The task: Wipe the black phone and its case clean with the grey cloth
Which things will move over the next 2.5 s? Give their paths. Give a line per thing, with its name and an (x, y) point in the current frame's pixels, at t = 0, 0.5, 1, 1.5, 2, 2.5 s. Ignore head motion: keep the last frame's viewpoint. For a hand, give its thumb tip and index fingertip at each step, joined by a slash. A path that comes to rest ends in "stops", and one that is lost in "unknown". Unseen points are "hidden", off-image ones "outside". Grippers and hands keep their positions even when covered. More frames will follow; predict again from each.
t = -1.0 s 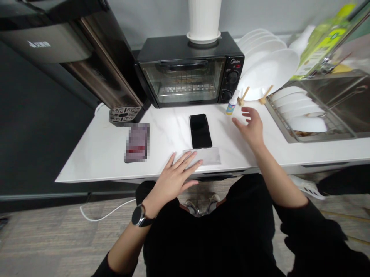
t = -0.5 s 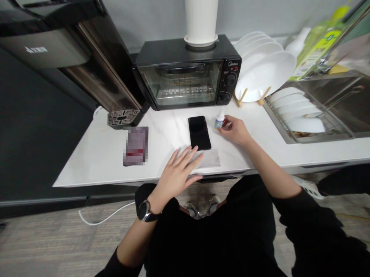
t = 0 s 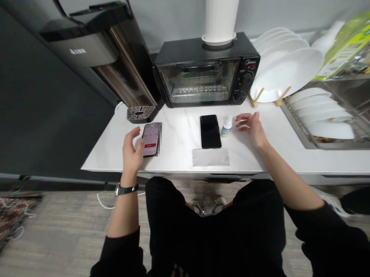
right hand: (256, 112)/(237, 120) (258, 110)/(239, 122) (248, 111)/(257, 127) (244, 111)/(254, 125) (242, 114)/(250, 126) (241, 115)/(250, 126)

